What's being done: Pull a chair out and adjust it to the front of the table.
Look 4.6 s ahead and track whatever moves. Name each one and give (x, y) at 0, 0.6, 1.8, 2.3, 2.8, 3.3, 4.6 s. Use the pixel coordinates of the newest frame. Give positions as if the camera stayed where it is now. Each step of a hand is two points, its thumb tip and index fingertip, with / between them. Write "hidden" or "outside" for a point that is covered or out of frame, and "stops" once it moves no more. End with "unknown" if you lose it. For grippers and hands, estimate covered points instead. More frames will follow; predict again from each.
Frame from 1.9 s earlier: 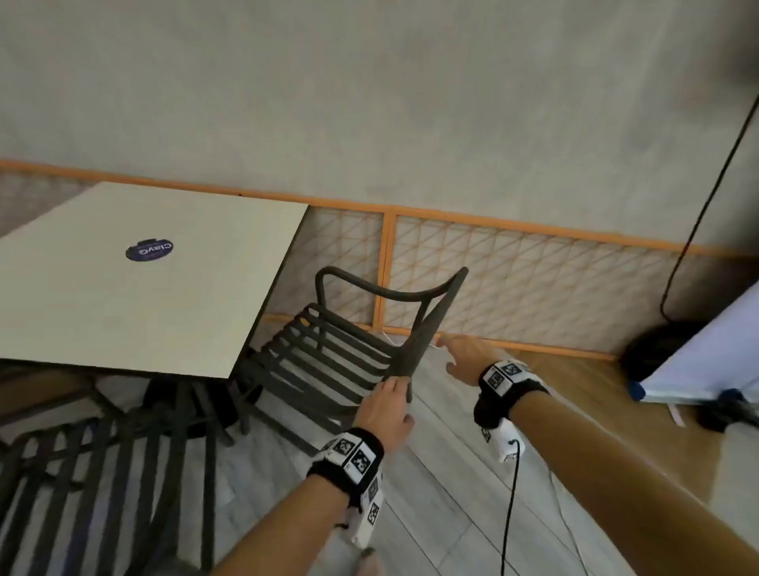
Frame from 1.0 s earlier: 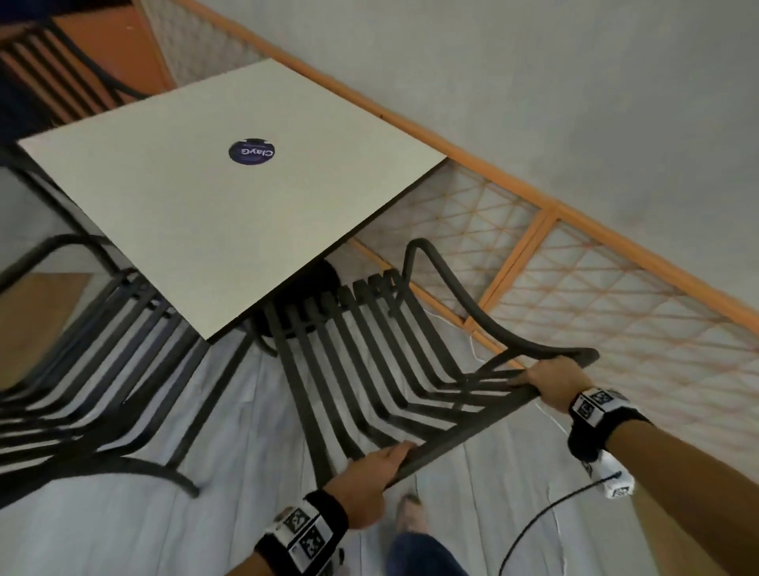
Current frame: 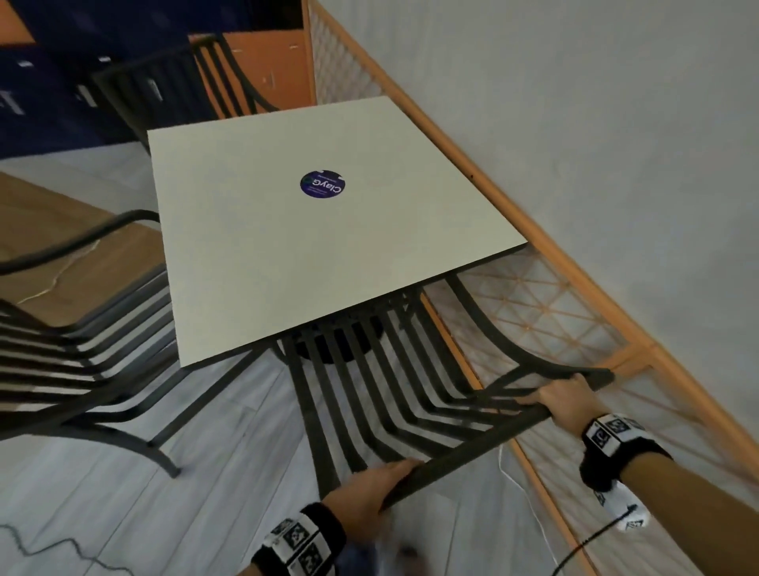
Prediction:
dark slatted armchair: (409, 386) (394, 364) (260, 368) stops
dark slatted armchair: (83, 350) (83, 350) (83, 350) outside outside outside outside
left hand: (402, 506)/(430, 462) (359, 451)/(391, 420) unknown
right hand: (538, 403)/(520, 404) (507, 362)/(499, 367) unknown

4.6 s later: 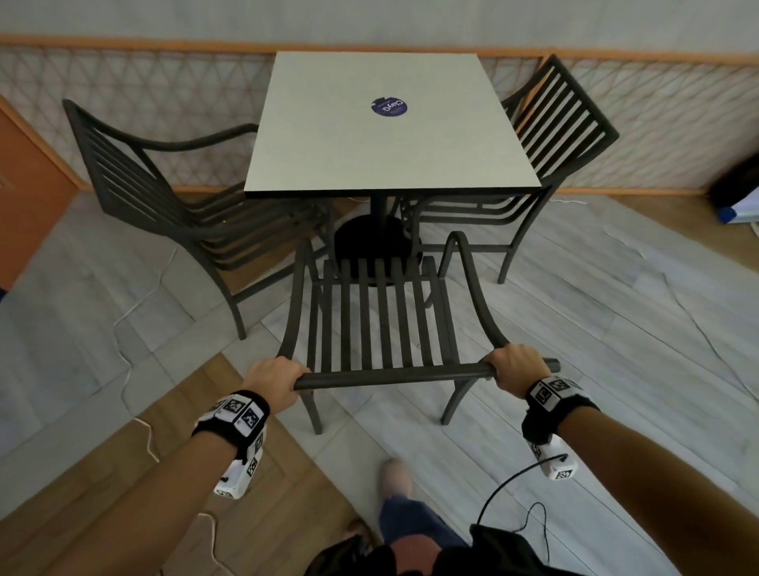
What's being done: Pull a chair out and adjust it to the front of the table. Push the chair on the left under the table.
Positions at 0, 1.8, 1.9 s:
dark slatted armchair: (382, 333) (283, 294) (283, 294)

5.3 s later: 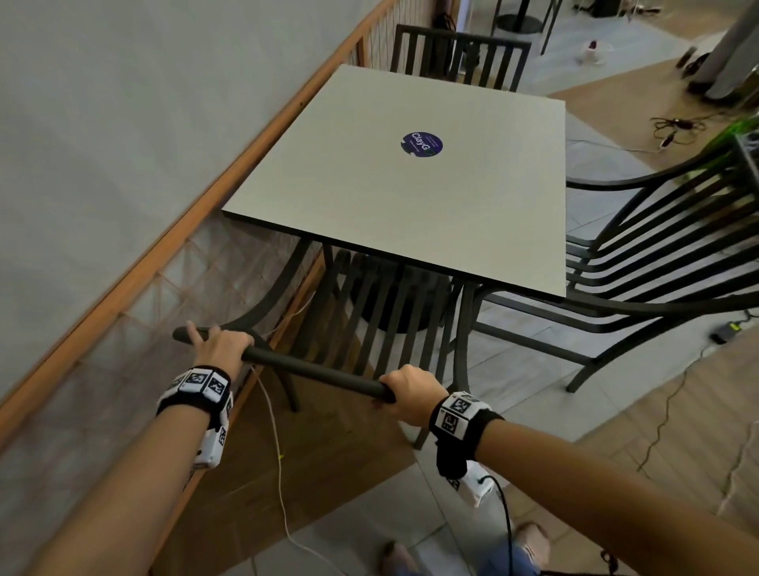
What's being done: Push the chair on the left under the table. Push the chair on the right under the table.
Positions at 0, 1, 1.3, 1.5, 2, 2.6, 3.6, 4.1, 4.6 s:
dark slatted armchair: (652, 261) (652, 261) (652, 261) (652, 261) (652, 261) (652, 261) (652, 261) (739, 210) (689, 210)
dark slatted armchair: (356, 333) (387, 337) (393, 338) (384, 331) (375, 324) (385, 330) (469, 301) stops
left hand: (236, 355)/(254, 361) (364, 354)/(302, 362) (395, 376)/(333, 379) (392, 375)/(335, 365) (377, 355)/(319, 343) (393, 363)/(335, 352) (594, 356)/(585, 359) (633, 289)/(623, 298) (617, 289)/(630, 289)
right hand: (374, 400)/(378, 394) (468, 343)/(447, 347) (476, 350)/(449, 351) (462, 352)/(449, 350) (449, 338)/(443, 343) (459, 340)/(451, 340) (678, 224)/(665, 221) (674, 181)/(664, 181) (634, 191)/(621, 184)

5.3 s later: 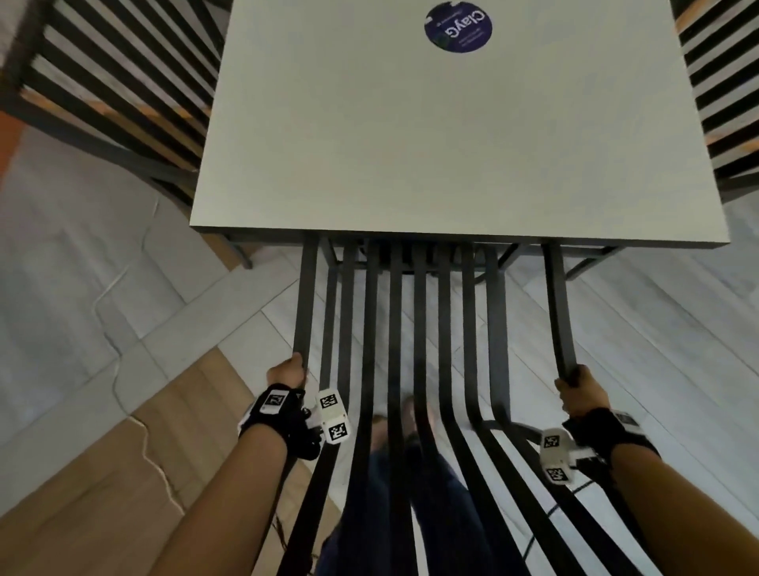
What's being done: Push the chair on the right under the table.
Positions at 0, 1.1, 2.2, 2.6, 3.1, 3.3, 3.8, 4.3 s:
dark slatted armchair: (726, 95) (726, 95) (726, 95) (726, 95) (605, 131) (594, 146) (586, 143) (592, 148)
dark slatted armchair: (421, 410) (408, 401) (445, 328) stops
left hand: (298, 356)/(300, 368) (312, 354)/(310, 360) outside outside (747, 200)/(718, 166) outside/(707, 196) (754, 184)/(703, 188) outside/(709, 202)
right hand: (553, 384)/(564, 380) (564, 381)/(578, 371) outside outside outside outside outside outside

